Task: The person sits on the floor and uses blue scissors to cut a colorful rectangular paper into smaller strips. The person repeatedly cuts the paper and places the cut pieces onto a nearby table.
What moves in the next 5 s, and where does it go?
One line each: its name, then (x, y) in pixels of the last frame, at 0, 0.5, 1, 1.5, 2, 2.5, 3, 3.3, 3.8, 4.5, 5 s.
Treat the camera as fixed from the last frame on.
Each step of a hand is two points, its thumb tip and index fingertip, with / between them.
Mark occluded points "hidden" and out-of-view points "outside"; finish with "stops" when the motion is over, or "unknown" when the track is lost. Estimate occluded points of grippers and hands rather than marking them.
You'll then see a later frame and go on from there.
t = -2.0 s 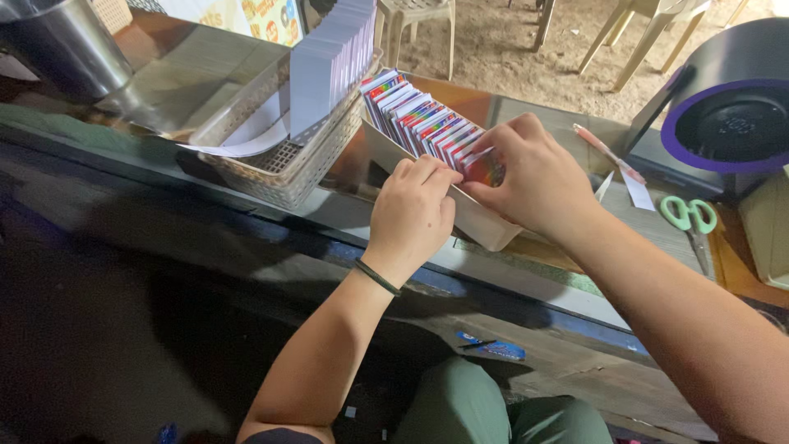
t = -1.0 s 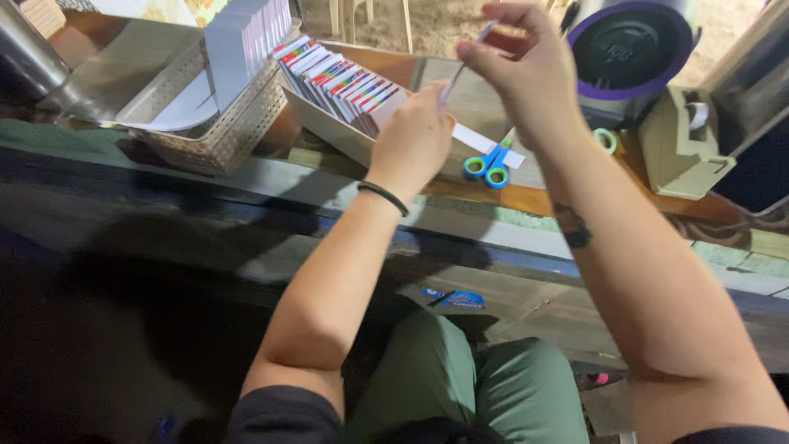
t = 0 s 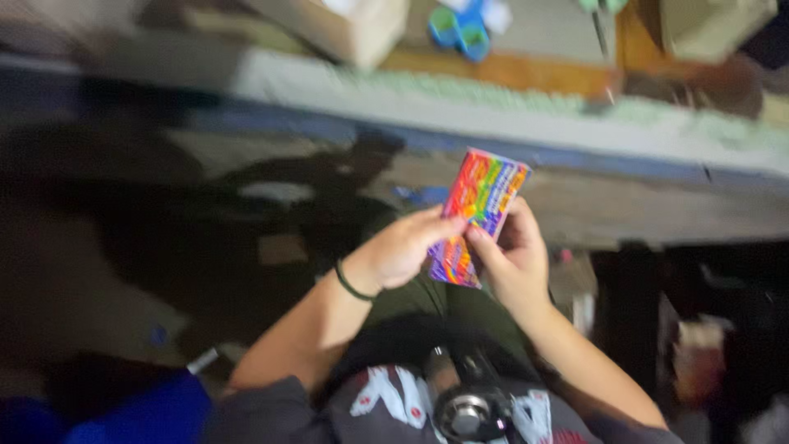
small stack of colorful tickets: (477, 216) (485, 262) (614, 273) (612, 274) (608, 274) (608, 275) (604, 274) (603, 273) (597, 269) (573, 258) (567, 233)
left hand: (457, 218)/(484, 212) (484, 256)/(493, 271) outside outside (710, 88)/outside (716, 83)/outside (719, 80)/outside (719, 82)/outside (741, 134)/outside (584, 177)/(595, 128) (533, 239)/(537, 213)
right hand: (473, 231)/(485, 210) (492, 258)/(480, 233) (638, 272)/(637, 242) (632, 269)/(625, 243) (629, 269)/(620, 242) (627, 270)/(618, 245) (624, 268)/(614, 243) (620, 268)/(612, 242) (621, 265)/(612, 238) (597, 248)/(582, 214) (587, 247)/(582, 198)

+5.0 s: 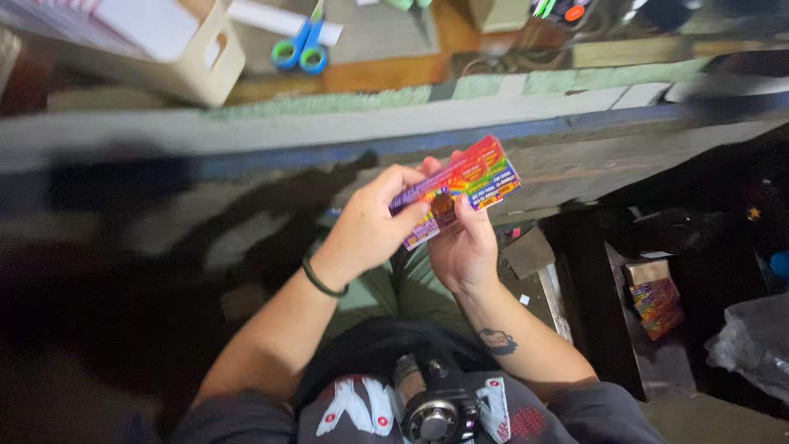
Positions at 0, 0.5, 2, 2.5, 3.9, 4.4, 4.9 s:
beige plastic bin of tickets: (129, 43) (129, 43) (129, 43) (129, 43) outside (183, 18) hidden
blue-handled scissors: (309, 33) (309, 33) (309, 33) (309, 33) (309, 33) (282, 63) (283, 149)
small stack of colorful tickets: (454, 191) (397, 218) (431, 239) (474, 277) (482, 271) (478, 299) (443, 258)
left hand: (426, 206)/(424, 182) (371, 231)/(377, 211) (415, 255)/(423, 255) (246, 93)/(177, 67) outside (272, 54)/(266, 43) (303, 182)/(296, 159)
right hand: (469, 197)/(458, 157) (447, 215)/(451, 171) (438, 244)/(449, 224) (474, 276)/(474, 269) (478, 263)/(487, 256) (478, 296)/(492, 285) (463, 259)/(474, 240)

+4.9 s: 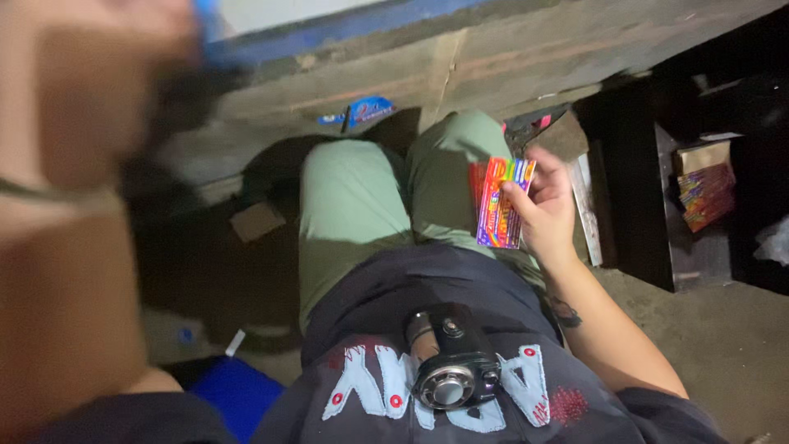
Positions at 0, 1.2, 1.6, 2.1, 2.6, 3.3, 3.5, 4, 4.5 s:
blue-handled scissors: (207, 25) (396, 232) (396, 231) (399, 232) (401, 227) (407, 232) (407, 233) (403, 211) (436, 170)
single colorful ticket: (504, 203) (469, 251) (470, 251) (473, 253) (473, 251) (477, 257) (478, 258) (480, 251) (495, 188)
left hand: (275, 92)/(262, 51) (349, 274)/(364, 248) (351, 275)/(372, 241) (351, 270)/(363, 251) (350, 262)/(362, 248) (352, 262)/(385, 231) (352, 263)/(385, 230) (359, 255)/(387, 220) (440, 220)/(436, 185)
right hand: (508, 189)/(526, 164) (471, 239)/(458, 225) (473, 240)/(461, 225) (474, 241)/(462, 226) (473, 239)/(461, 224) (475, 245)/(459, 231) (475, 246)/(458, 231) (480, 239)/(466, 222) (492, 196)/(512, 141)

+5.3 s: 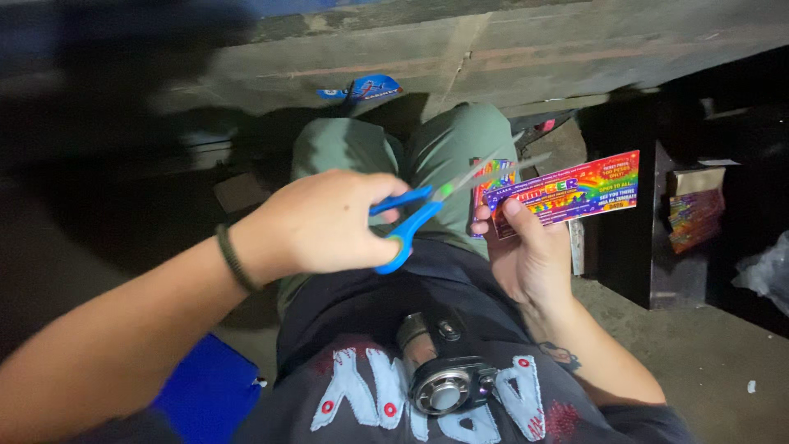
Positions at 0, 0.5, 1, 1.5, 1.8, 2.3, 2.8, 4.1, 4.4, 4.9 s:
blue-handled scissors: (435, 197) (441, 209) (442, 213) (441, 217) (442, 219) (441, 219) (441, 218) (415, 220) (414, 221) (419, 225)
single colorful ticket: (562, 194) (565, 196) (564, 203) (563, 208) (563, 209) (563, 210) (562, 211) (523, 213) (496, 230) (485, 234)
left hand: (398, 253)/(410, 208) (395, 265)/(414, 218) (394, 267)/(413, 221) (392, 268)/(412, 224) (390, 268)/(413, 223) (384, 264)/(418, 230) (383, 256)/(414, 230) (361, 256)/(389, 235) (363, 258)/(395, 226) (361, 263)/(388, 225)
right hand: (512, 203)/(506, 194) (509, 206)/(499, 198) (506, 213)/(495, 201) (506, 218)/(496, 208) (506, 219)/(497, 209) (505, 222)/(499, 209) (505, 223)/(499, 212) (547, 231)/(547, 217) (512, 240)/(507, 220) (501, 249)/(496, 229)

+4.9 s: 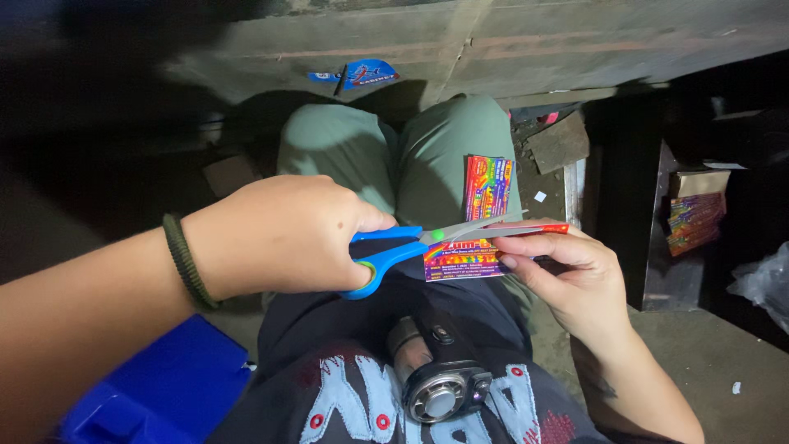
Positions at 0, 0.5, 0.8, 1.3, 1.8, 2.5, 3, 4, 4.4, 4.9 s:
blue-handled scissors: (424, 238) (423, 243) (422, 244) (418, 247) (418, 247) (418, 251) (418, 252) (430, 254) stops
single colorful ticket: (491, 248) (490, 251) (490, 253) (490, 256) (489, 257) (488, 260) (489, 262) (475, 265) (475, 256) (465, 268)
left hand: (360, 278)/(390, 235) (362, 282)/(392, 247) (364, 286)/(396, 252) (361, 286)/(385, 259) (364, 286)/(390, 252) (366, 291)/(389, 260) (365, 290)/(388, 261) (379, 294)/(399, 253) (376, 294)/(396, 259) (372, 293)/(383, 268)
right hand: (507, 265)/(503, 244) (505, 266)/(501, 245) (506, 267)/(499, 246) (506, 271)/(502, 248) (505, 275)/(501, 252) (506, 278)/(502, 254) (506, 280)/(502, 256) (489, 275)/(484, 257) (490, 268)/(483, 254) (483, 280)/(473, 262)

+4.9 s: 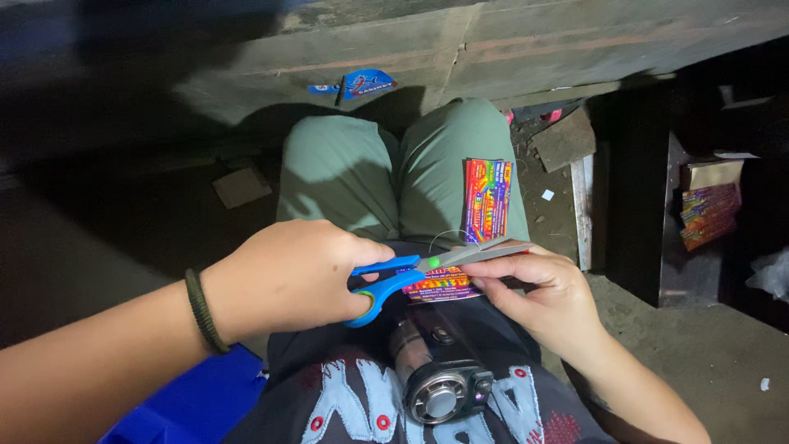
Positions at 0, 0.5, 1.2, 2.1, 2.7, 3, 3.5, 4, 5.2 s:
blue-handled scissors: (420, 265) (421, 267) (421, 268) (380, 185) (403, 144) (408, 148) (376, 131) (362, 166) (319, 181)
small stack of colorful tickets: (487, 201) (487, 201) (487, 201) (487, 201) (487, 201) (487, 201) (487, 201) (487, 201) (501, 211)
single colorful ticket: (462, 273) (461, 276) (462, 279) (478, 245) (487, 199) (482, 203) (459, 168) outside hidden
left hand: (369, 304)/(380, 278) (371, 305)/(385, 276) (370, 302)/(399, 261) (370, 243)/(383, 210) (412, 216)/(415, 160) (416, 219)/(418, 165) (399, 192)/(384, 133) (384, 182)/(360, 154) (356, 206)/(331, 172)
right hand: (482, 283)/(470, 266) (480, 287)/(469, 268) (481, 289)/(468, 270) (497, 251)/(498, 207) (495, 206)/(525, 135) (492, 208)/(529, 130) (519, 177)/(511, 166) outside (506, 198)/(542, 187)

